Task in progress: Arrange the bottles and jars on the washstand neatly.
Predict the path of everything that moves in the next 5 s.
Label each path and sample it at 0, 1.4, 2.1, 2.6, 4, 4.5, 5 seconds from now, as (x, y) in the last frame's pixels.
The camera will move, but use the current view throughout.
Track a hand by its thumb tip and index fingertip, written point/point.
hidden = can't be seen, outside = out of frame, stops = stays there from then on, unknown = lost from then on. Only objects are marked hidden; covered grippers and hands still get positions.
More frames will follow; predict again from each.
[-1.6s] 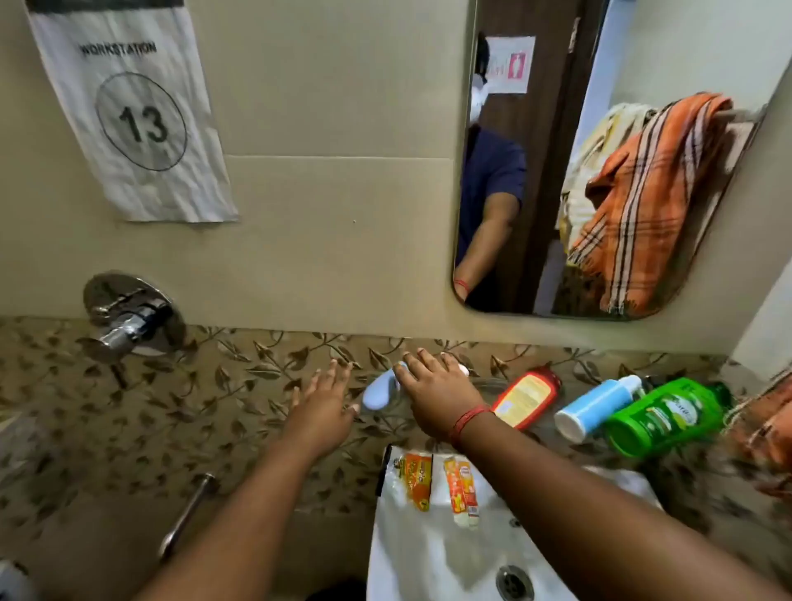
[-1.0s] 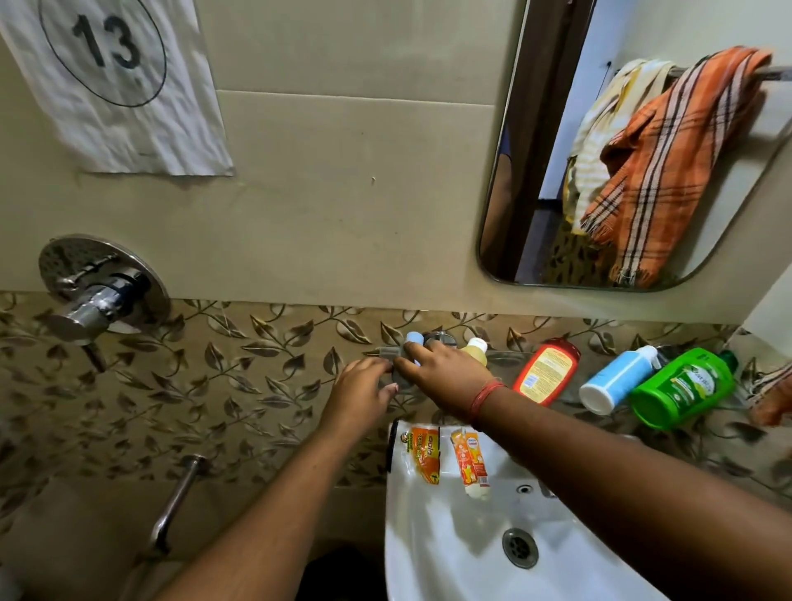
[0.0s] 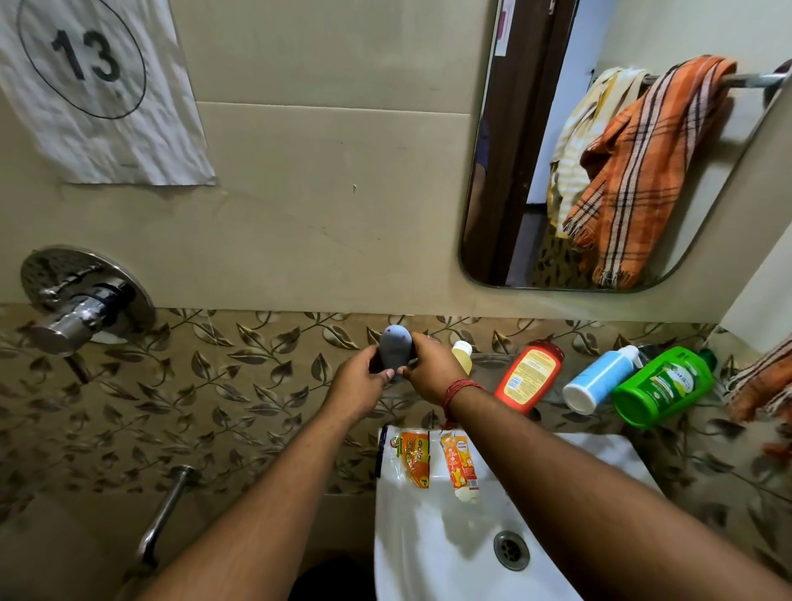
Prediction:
small yellow squeeze bottle: (462, 358) (466, 339) (456, 348) (455, 350) stops
red shampoo bottle: (528, 377) (528, 377) (528, 377) (528, 377) (528, 355) (538, 340) (532, 325)
left hand: (390, 369)/(389, 347) (453, 355)/(445, 334) (447, 375)/(440, 343) (448, 380)/(438, 345) (523, 399)/(511, 363) (542, 365)/(545, 334) (533, 356)/(535, 322)
right hand: (403, 365)/(399, 341) (458, 353)/(454, 330) (455, 368)/(450, 335) (458, 370)/(456, 334) (554, 388)/(546, 348) (558, 372)/(542, 329) (544, 353)/(547, 311)

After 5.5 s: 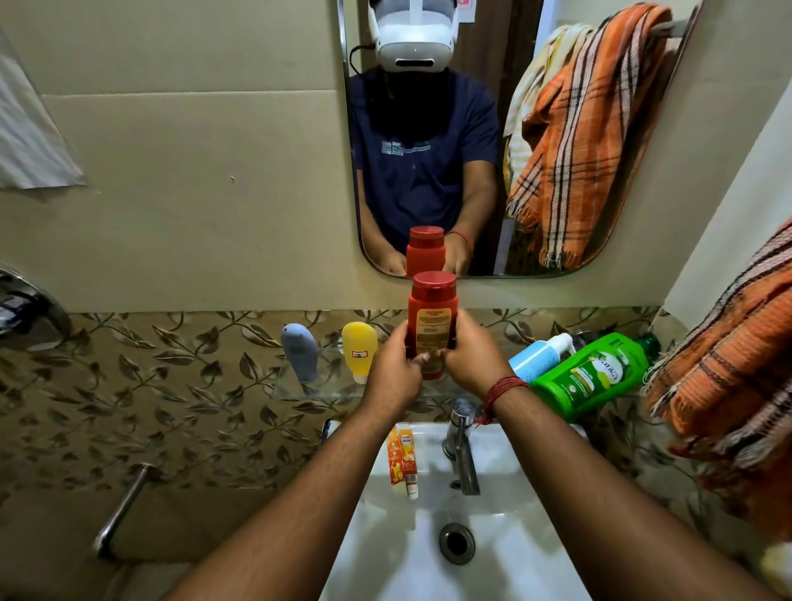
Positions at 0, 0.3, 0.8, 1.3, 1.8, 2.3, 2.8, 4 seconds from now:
light blue bottle with white pump: (536, 359) (536, 359) (536, 359) (549, 355) (543, 350) (556, 321) (545, 324) (562, 329)
left hand: (425, 353)/(423, 318) (426, 359)/(423, 329) (425, 379)/(423, 358) (520, 386)/(508, 362) (492, 379)/(490, 358) (516, 372)/(501, 313) (506, 375)/(483, 312) unknown
right hand: (434, 349)/(434, 316) (432, 353)/(434, 320) (489, 338)/(489, 320) (521, 382)/(511, 369) (516, 365)/(521, 343) (516, 351)/(519, 312) (517, 343)/(514, 313) unknown

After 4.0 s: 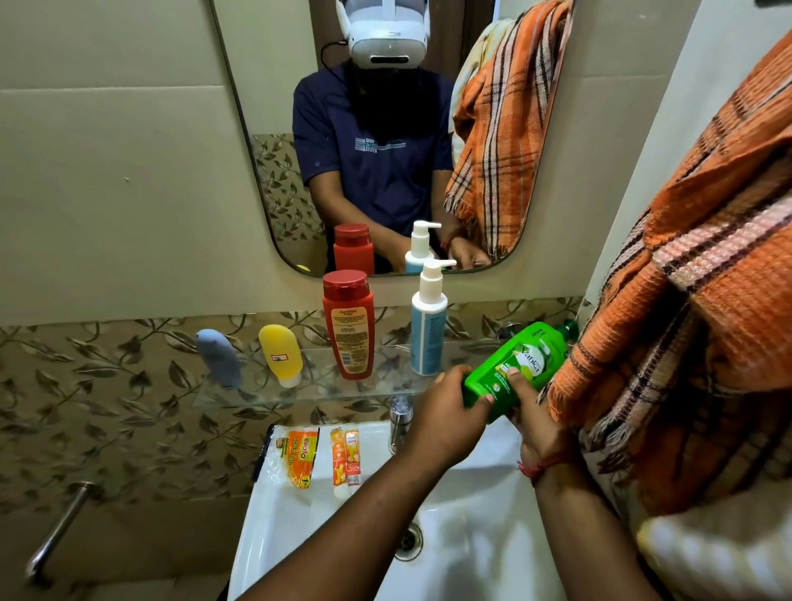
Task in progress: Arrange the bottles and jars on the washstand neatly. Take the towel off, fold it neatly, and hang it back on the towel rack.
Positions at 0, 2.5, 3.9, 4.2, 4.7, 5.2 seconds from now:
orange plaid towel: (693, 291) (693, 291) (693, 291) outside (622, 427) (485, 571)

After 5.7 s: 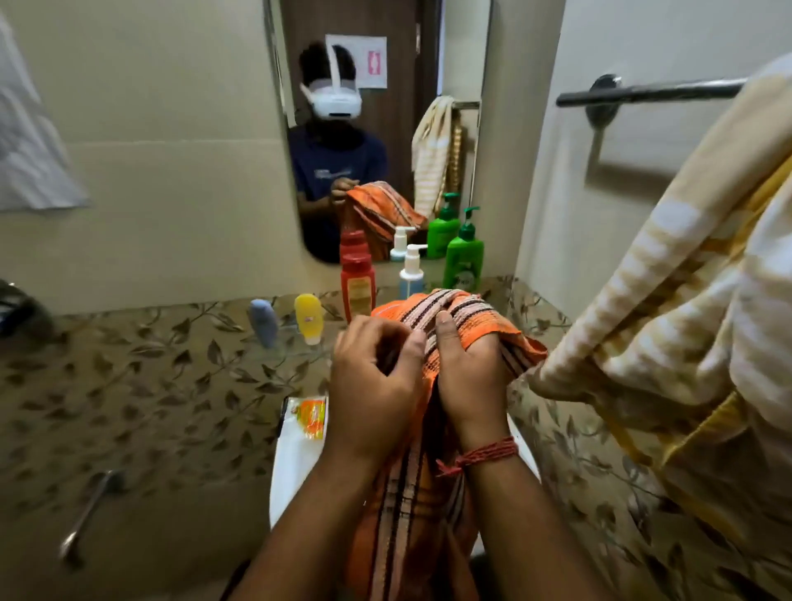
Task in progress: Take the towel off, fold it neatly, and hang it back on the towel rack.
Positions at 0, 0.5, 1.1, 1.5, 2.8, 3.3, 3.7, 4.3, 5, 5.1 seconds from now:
orange plaid towel: (427, 415) (439, 498) (444, 520) (420, 515) (439, 484) (415, 468) (410, 478) (409, 478) (406, 491) (409, 487)
left hand: (419, 334)/(414, 339) (394, 422)/(414, 403) (408, 401)/(428, 398) (411, 382)/(419, 387) (391, 373)/(395, 376) (355, 334)/(352, 333) (359, 355)/(340, 372) (342, 377)/(340, 391) (402, 353)/(402, 332) (386, 330)/(388, 342)
right hand: (441, 313)/(447, 310) (444, 379)/(427, 410) (412, 414)/(419, 355) (419, 382)/(417, 392) (425, 355)/(420, 322) (424, 339)/(429, 337) (418, 372)/(434, 389) (410, 371)/(423, 373) (386, 332)/(381, 347) (387, 332)/(392, 347)

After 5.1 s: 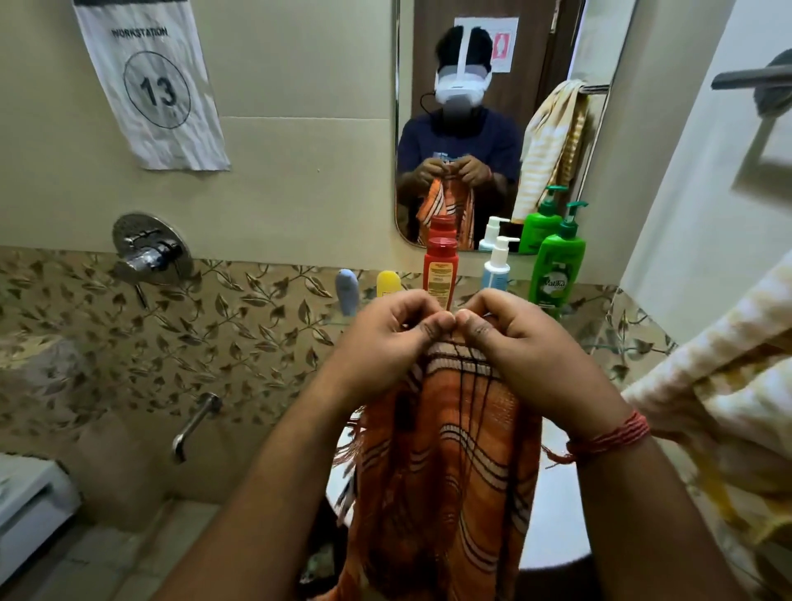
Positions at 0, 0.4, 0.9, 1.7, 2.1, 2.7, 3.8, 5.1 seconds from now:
orange plaid towel: (445, 468) (442, 448) (425, 450) (431, 443) (429, 463) (438, 456) (408, 433) (412, 457)
left hand: (452, 314)/(452, 327) (418, 306)/(418, 284) (438, 301)/(439, 321) (403, 294)/(407, 312) (454, 336)/(466, 314) (448, 327)/(454, 327) (397, 296)/(390, 307) (439, 303)/(449, 307)
right hand: (452, 316)/(455, 332) (482, 315)/(492, 336) (450, 299)/(460, 329) (450, 317)/(464, 341) (434, 311)/(448, 332) (439, 310)/(451, 334) (492, 346)/(477, 348) (449, 338)/(444, 339)

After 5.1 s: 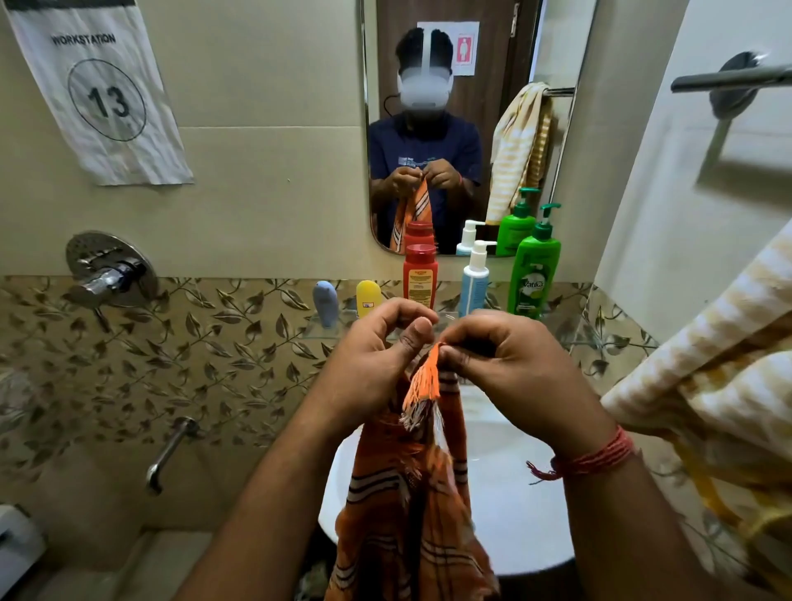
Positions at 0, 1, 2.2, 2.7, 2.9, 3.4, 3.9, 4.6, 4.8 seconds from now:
orange plaid towel: (408, 483) (423, 475) (417, 485) (420, 492) (415, 481) (409, 471) (385, 470) stops
left hand: (426, 318)/(436, 321) (408, 344)/(422, 338) (415, 326)/(430, 328) (409, 329)/(424, 333) (397, 322)/(408, 330) (397, 314)/(409, 316) (373, 301)/(391, 299) (315, 281)/(321, 278) (308, 279)/(314, 271)
right hand: (438, 354)/(433, 356) (432, 344)/(427, 359) (428, 322)/(435, 347) (422, 328)/(432, 352) (416, 356)/(433, 377) (407, 387)/(413, 402) (401, 391)/(399, 413) (396, 441)/(440, 467) (411, 413)/(433, 447)

